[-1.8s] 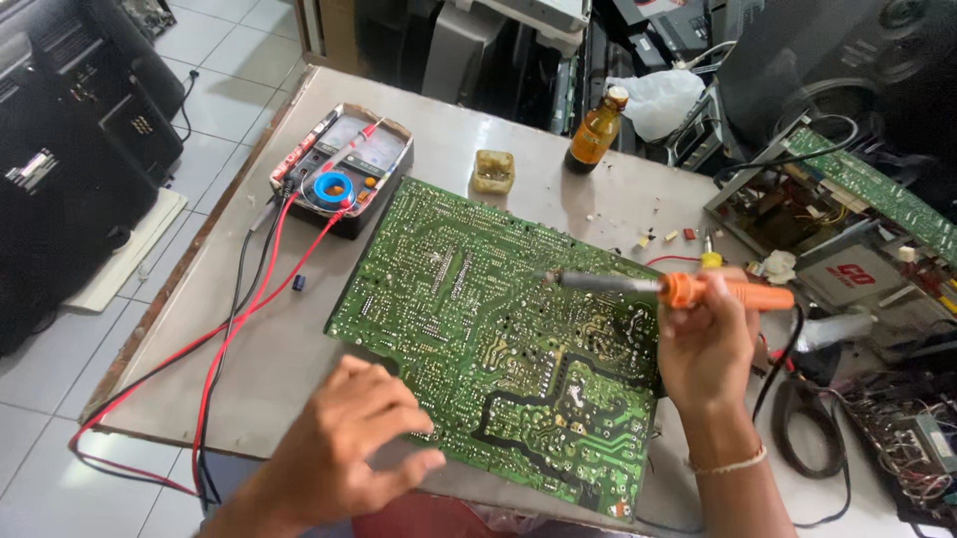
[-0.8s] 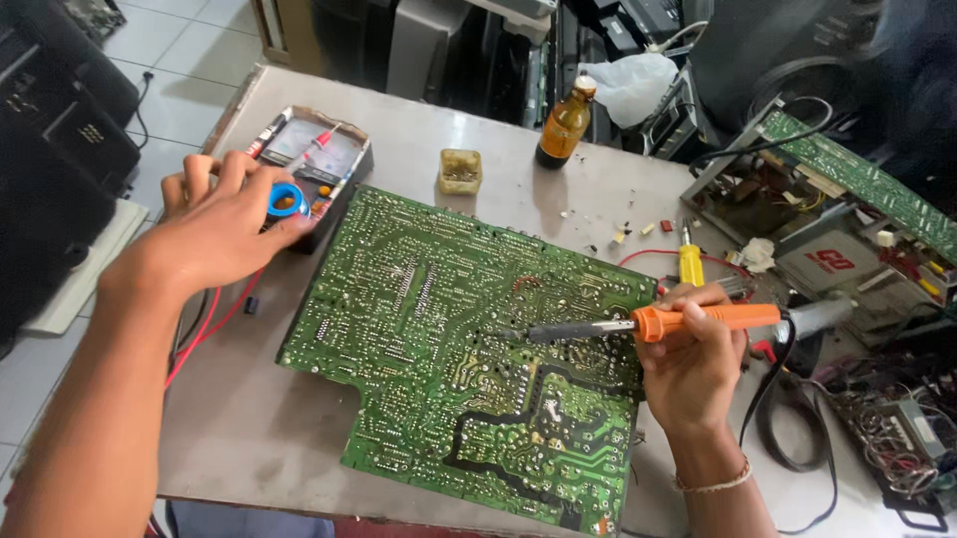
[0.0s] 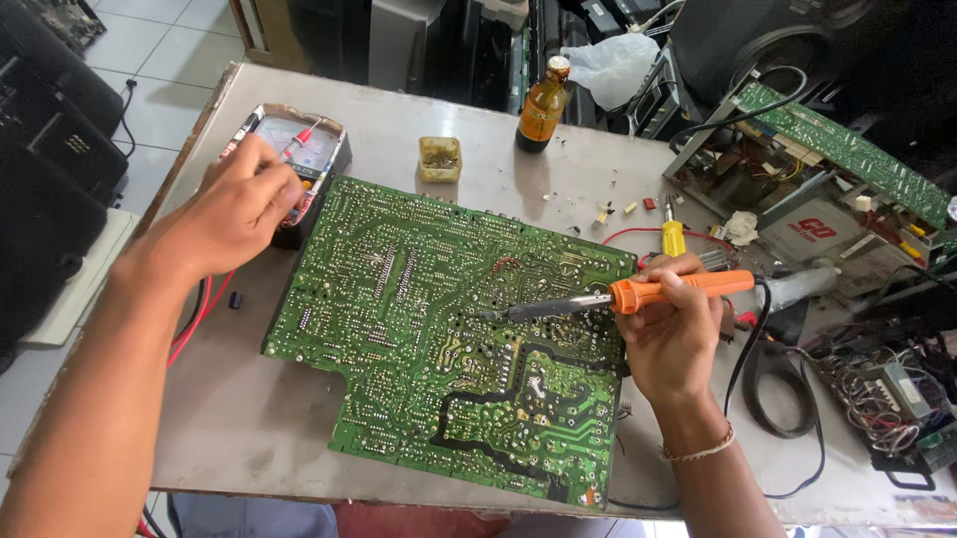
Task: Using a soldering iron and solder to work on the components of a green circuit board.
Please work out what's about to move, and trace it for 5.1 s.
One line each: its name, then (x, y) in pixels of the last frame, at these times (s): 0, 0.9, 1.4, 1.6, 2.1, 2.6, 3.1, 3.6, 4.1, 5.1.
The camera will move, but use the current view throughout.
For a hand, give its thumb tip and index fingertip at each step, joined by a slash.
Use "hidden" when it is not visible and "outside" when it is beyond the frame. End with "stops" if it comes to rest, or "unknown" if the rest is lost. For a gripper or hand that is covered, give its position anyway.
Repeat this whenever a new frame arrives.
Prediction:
orange-handled soldering iron: (628, 296) (651, 301) (638, 320) (632, 325) (615, 326) stops
blue spool of solder wire: hidden (426, 324) (438, 329) (433, 318) (425, 296) stops
left hand: (292, 198)/(292, 208) (452, 304)/(467, 318) (458, 341)/(462, 360) (469, 372)/(452, 373) (478, 385)/(453, 385) stops
right hand: (667, 285)/(662, 291) (688, 286)/(681, 291) (672, 304)/(668, 305) (662, 303)/(660, 307) (641, 308)/(642, 312) (639, 306)/(640, 311) stops

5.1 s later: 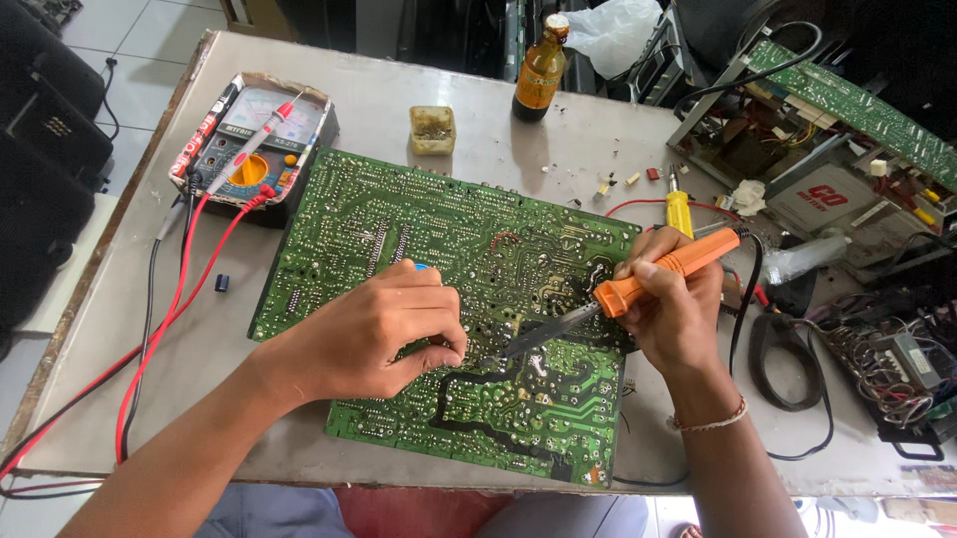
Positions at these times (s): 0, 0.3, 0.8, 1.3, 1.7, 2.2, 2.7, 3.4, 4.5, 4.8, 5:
right hand: (641, 272)/(646, 278) (640, 274)/(646, 279) (638, 274)/(646, 279) (638, 274)/(646, 279) (636, 275)/(645, 278) (638, 275)/(645, 282) (638, 275)/(643, 282) (640, 279)/(645, 283) (644, 292)/(648, 290) stops

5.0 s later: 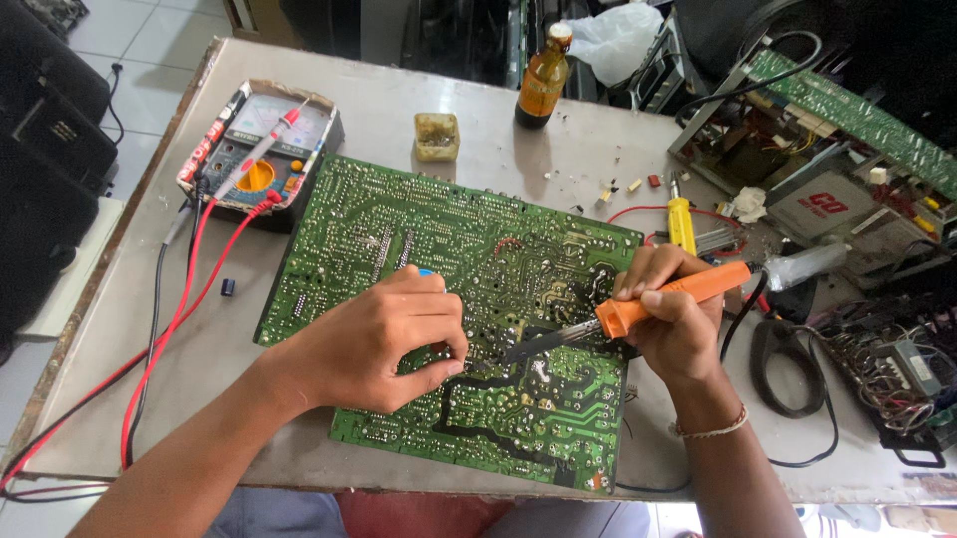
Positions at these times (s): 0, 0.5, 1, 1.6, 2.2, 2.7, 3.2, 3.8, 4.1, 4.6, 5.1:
orange-handled soldering iron: (616, 317) (617, 318) (619, 318) (619, 320) (620, 318) (618, 318) (637, 306) (675, 285) (687, 266) (666, 170) (630, 238)
blue spool of solder wire: (423, 276) (424, 275) (422, 275) (420, 275) (419, 272) (419, 275) (423, 300) (389, 266) (373, 250) (346, 222) (339, 249)
left hand: (465, 365)/(448, 372) (468, 361)/(450, 363) (466, 363)/(452, 362) (460, 360)/(450, 364) (461, 362)/(449, 368) (461, 358)/(448, 365) (442, 317)/(444, 324) (446, 285)/(446, 306) (391, 204)/(387, 215) (374, 215)/(367, 220) (388, 247)/(386, 258)
right hand: (647, 303)/(652, 300) (648, 308)/(652, 308) (647, 313)/(650, 311) (652, 315)/(648, 311) (658, 312)/(652, 308) (658, 315)/(652, 307) (677, 302)/(672, 295) (719, 283)/(715, 277) (733, 261)/(724, 258) (707, 191)/(699, 177) (668, 245)/(657, 238)

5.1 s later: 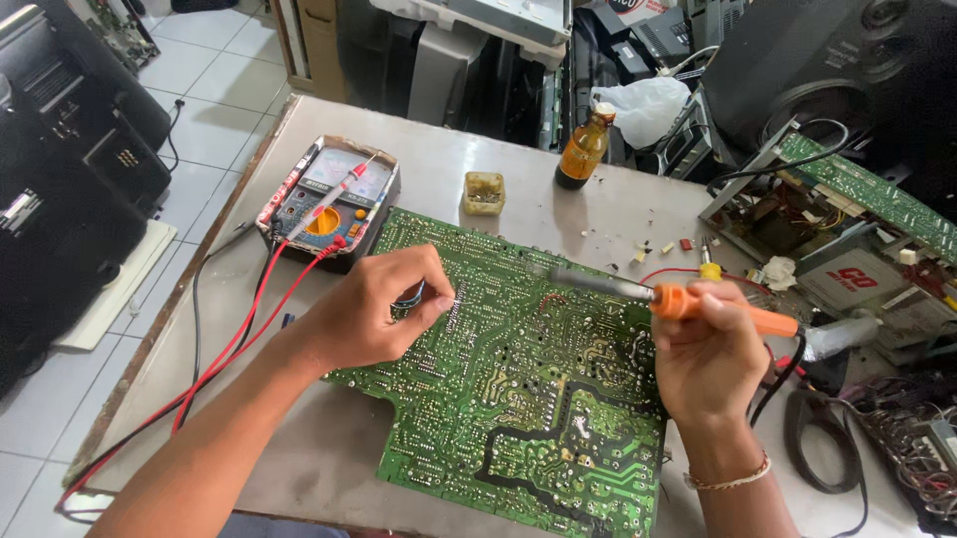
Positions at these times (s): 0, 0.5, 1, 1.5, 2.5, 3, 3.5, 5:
orange-handled soldering iron: (671, 302) (678, 329) (662, 329) (648, 331) (648, 333) (658, 331) (645, 337) (691, 323)
blue spool of solder wire: (407, 296) (406, 276) stops
left hand: (453, 297)/(450, 308) (475, 343)/(464, 354) (483, 342)/(469, 357) (479, 343)/(469, 354) (480, 346)/(470, 354) (477, 347)/(469, 356) (469, 353)/(463, 362) (469, 339)/(470, 350)
right hand: (709, 311)/(698, 304) (715, 338)/(711, 333) (697, 335)/(694, 331) (682, 335)/(679, 332) (682, 336)/(675, 334) (692, 332)/(683, 331) (683, 342)/(677, 337) (731, 332)/(728, 334)

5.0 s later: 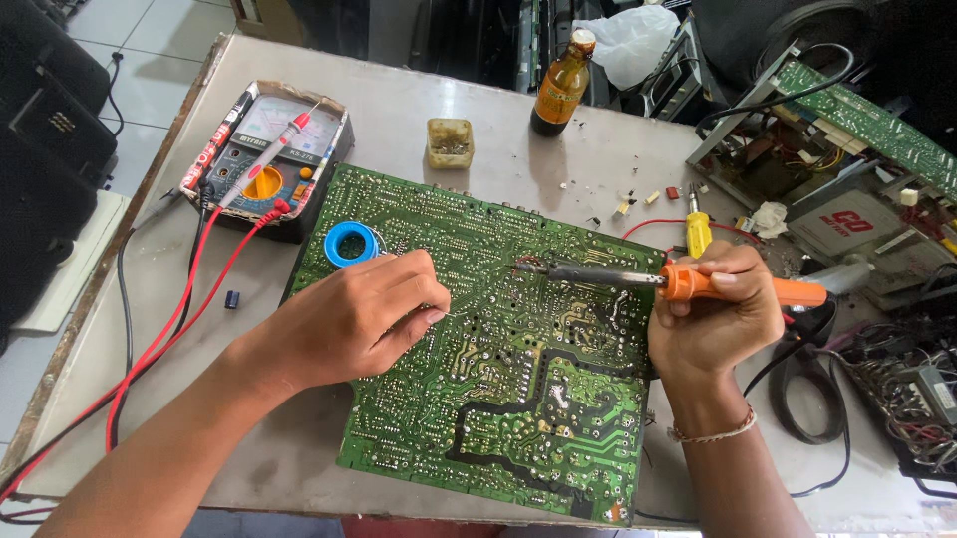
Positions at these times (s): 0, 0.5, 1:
orange-handled soldering iron: (677, 282) (674, 282) (669, 307)
left hand: (430, 313)/(430, 327) (433, 322)/(437, 328) (468, 337)/(462, 343)
right hand: (720, 291)/(717, 293) (714, 282)/(708, 281) (709, 309)/(704, 311)

